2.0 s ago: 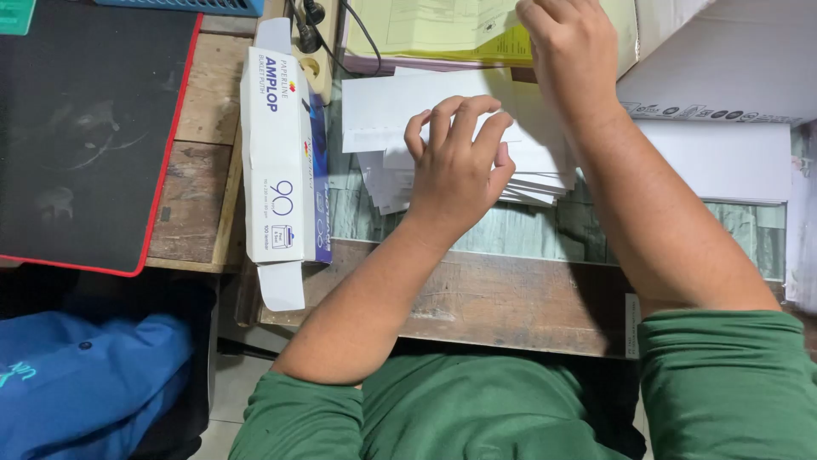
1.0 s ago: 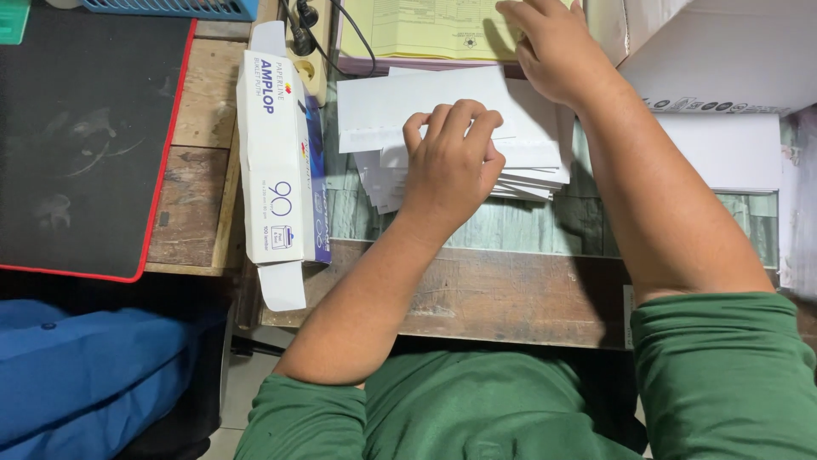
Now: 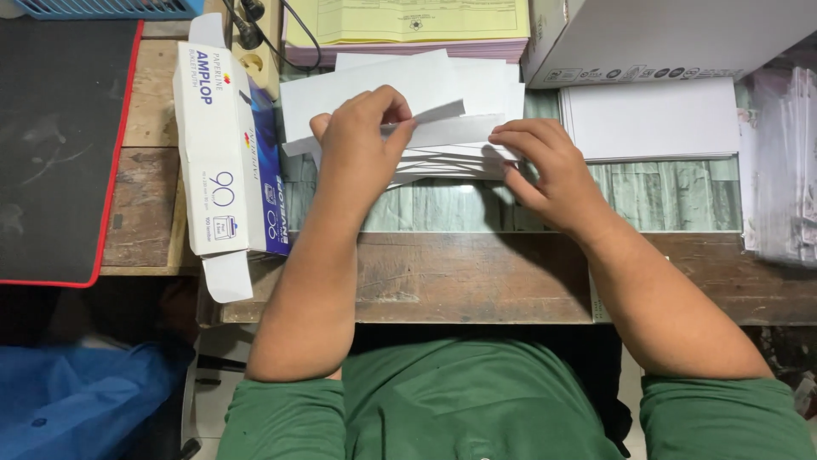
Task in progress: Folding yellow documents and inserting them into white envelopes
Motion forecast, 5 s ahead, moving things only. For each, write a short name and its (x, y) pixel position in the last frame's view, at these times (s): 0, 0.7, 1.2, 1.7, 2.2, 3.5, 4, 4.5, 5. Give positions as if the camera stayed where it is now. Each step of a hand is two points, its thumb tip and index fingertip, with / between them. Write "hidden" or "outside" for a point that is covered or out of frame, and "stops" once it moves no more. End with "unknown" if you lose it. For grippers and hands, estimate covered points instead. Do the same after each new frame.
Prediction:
white envelope: (373, 92) (527, 104) (583, 145) (559, 119) (566, 128) (523, 78) (628, 119) (760, 99) (745, 104)
yellow printed form: hidden hidden (517, 245) (517, 173) hidden (518, 131) (512, 162) (497, 158) (500, 157)
left hand: (411, 128)/(409, 123) (537, 187)/(531, 178) (530, 201)/(466, 72) (520, 180)/(439, 77) (523, 190)/(457, 84) (487, 143)/(490, 152) (494, 144)/(500, 138) (480, 143)/(493, 128) (483, 144)/(496, 124)
right hand: (502, 161)/(491, 140) (540, 145)/(529, 143) (566, 150)/(558, 123) (528, 162)/(526, 132) (530, 156)/(534, 149) (560, 139)/(559, 132) (544, 150)/(544, 126) (806, 72)/(762, 82) outside/(773, 31)

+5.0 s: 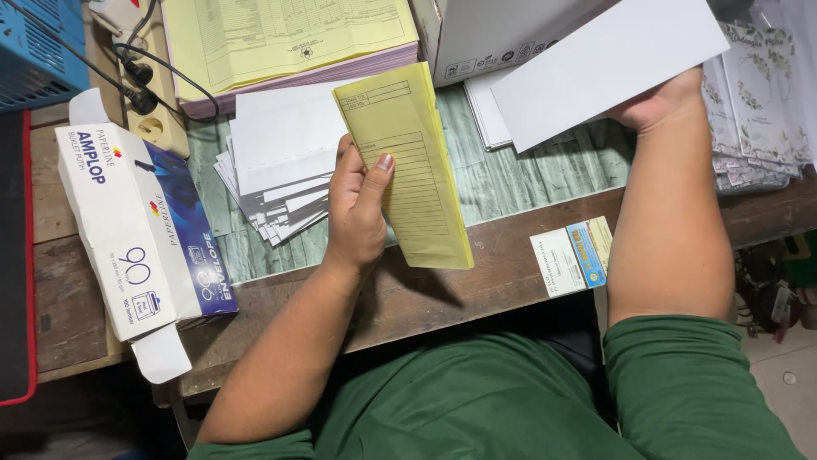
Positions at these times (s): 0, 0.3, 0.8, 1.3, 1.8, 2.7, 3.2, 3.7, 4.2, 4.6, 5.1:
white envelope: (606, 66) (599, 64) (557, 91) stops
yellow printed form: (406, 166) (406, 166) (413, 158) (418, 157) (417, 167) (436, 157) (439, 161) (456, 120) (466, 112) (457, 107) (488, 235)
left hand: (385, 158)/(394, 135) (387, 158)/(397, 139) (395, 155)/(403, 136) (401, 156)/(408, 137) (411, 157)/(414, 143) (457, 217)/(432, 145) (439, 210)/(434, 164) (389, 169)/(400, 149) (399, 171)/(348, 114) (347, 135)/(349, 125) (367, 241)/(359, 212)
right hand: outside outside (634, 65)/(650, 37) (512, 112)/(497, 103) (451, 182)/(452, 148) (446, 161)/(451, 143) (481, 153)/(457, 126) (563, 70)/(557, 75) (582, 47)/(575, 73) (612, 29)/(606, 62) (610, 180)/(606, 197)

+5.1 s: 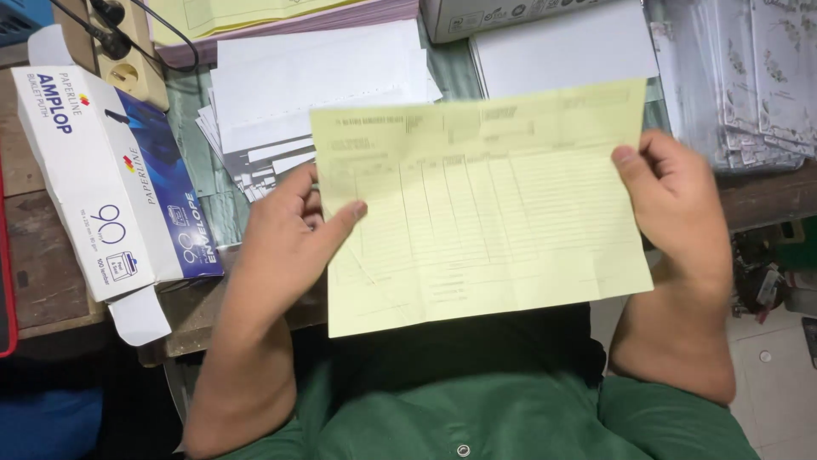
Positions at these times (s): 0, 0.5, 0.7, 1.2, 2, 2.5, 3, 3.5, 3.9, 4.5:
yellow printed form: (485, 207) (465, 220) (465, 221) (463, 217) (460, 216) (457, 220) (459, 218) (456, 218) (458, 218) (455, 230)
left hand: (356, 208)/(349, 177) (369, 231)/(327, 199) (445, 240)/(430, 205) (463, 254)/(430, 185) (462, 252)/(444, 185) (440, 261)/(389, 188) (440, 262)/(396, 181) (409, 295)/(353, 194) (421, 329)/(395, 242) (353, 299)/(374, 287)
right hand: (619, 152)/(613, 170) (573, 170)/(587, 157) (500, 210)/(509, 165) (452, 240)/(458, 173) (445, 233)/(450, 173) (499, 208)/(520, 152) (480, 197)/(501, 140) (501, 193)/(516, 133) (499, 193)/(515, 133) (478, 344)/(462, 269)

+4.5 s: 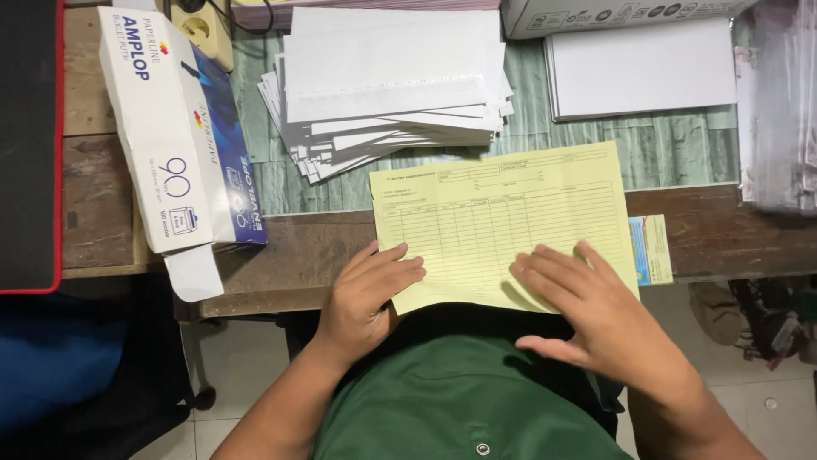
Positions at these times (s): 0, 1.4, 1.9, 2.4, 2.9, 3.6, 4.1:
yellow printed form: (504, 230) outside outside outside stops
white envelope: (386, 66) (386, 66) (386, 66) (386, 66) (399, 66) (514, 115) (511, 159)
left hand: (396, 284)/(420, 275) (394, 250)/(382, 209) (396, 250)/(386, 214) (398, 250)/(388, 214) (400, 252)/(391, 216) (424, 227)/(408, 182) (507, 188)/(449, 60)
right hand: (517, 347)/(513, 270) outside outside (366, 10)/outside (418, 130)/(392, 83) (508, 129)/(514, 124) (537, 150)/(519, 141)

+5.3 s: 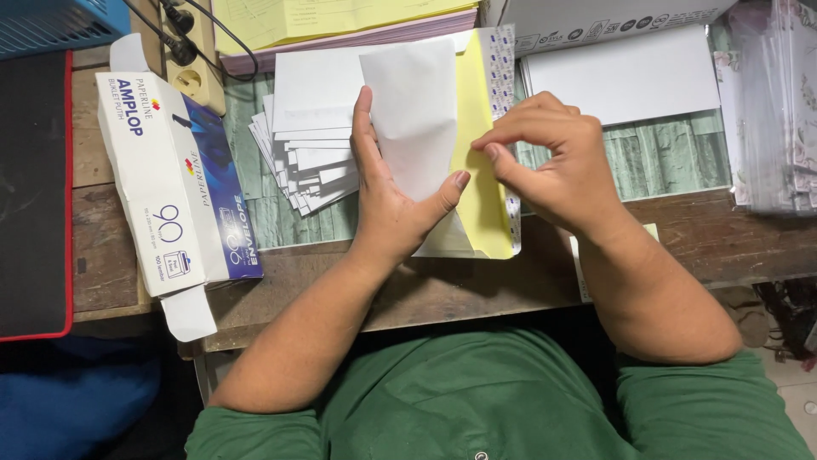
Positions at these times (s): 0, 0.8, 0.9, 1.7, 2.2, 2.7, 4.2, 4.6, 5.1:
white envelope: (419, 141) (346, 102) (341, 99) (342, 109) stops
yellow printed form: (480, 147) (507, 88) (505, 86) (457, 154) (456, 98) (515, 261) (485, 243) stops
left hand: (462, 176)/(364, 93) (342, 120)/(279, 61) (352, 127)/(307, 71) (454, 215)/(430, 128) (358, 155)/(362, 146) (381, 286)/(394, 287) (476, 289)/(420, 210) (484, 286)/(471, 206) (461, 290)/(411, 206)
right hand: (483, 146)/(477, 146) (540, 85)/(563, 43) (535, 92)/(561, 52) (491, 184)/(492, 144) (625, 89)/(626, 49) (656, 276)/(649, 263) (525, 246)/(548, 185) (486, 243)/(480, 187) (523, 222)/(555, 167)

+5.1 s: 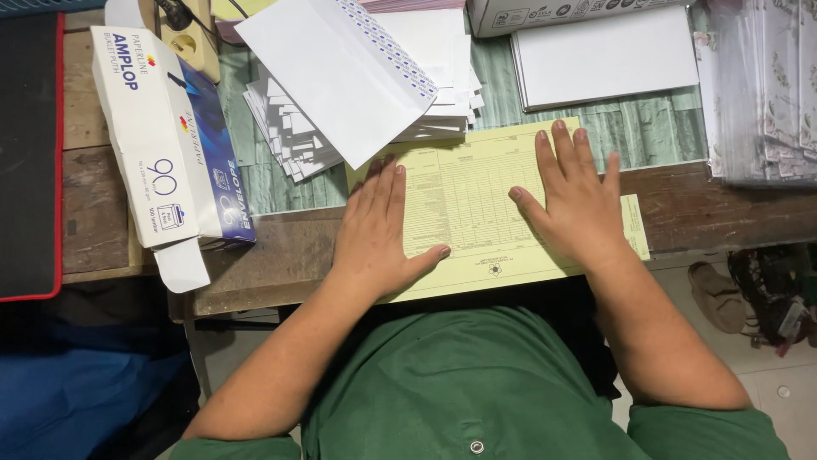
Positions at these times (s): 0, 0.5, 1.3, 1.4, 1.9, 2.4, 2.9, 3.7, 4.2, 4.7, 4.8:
yellow printed form: (472, 211) (469, 212) (469, 211) (469, 210) (469, 210) (471, 211) (471, 213) (475, 203) (417, 82) outside outside
left hand: (448, 254)/(400, 172) (449, 255)/(399, 173) (447, 255)/(398, 172) (449, 255)/(398, 172) (457, 251)/(423, 170) (448, 257)/(402, 181) (456, 314)/(434, 222) (368, 267)/(346, 228) (348, 218)/(332, 199) (366, 223)/(364, 216) (366, 224)/(363, 219)
right hand: (509, 188)/(540, 137) (495, 197)/(509, 149) (467, 230)/(464, 169) (472, 218)/(483, 164) (493, 195)/(509, 137) (506, 200)/(530, 149) (474, 285)/(474, 219) (553, 250)/(533, 234) unknown

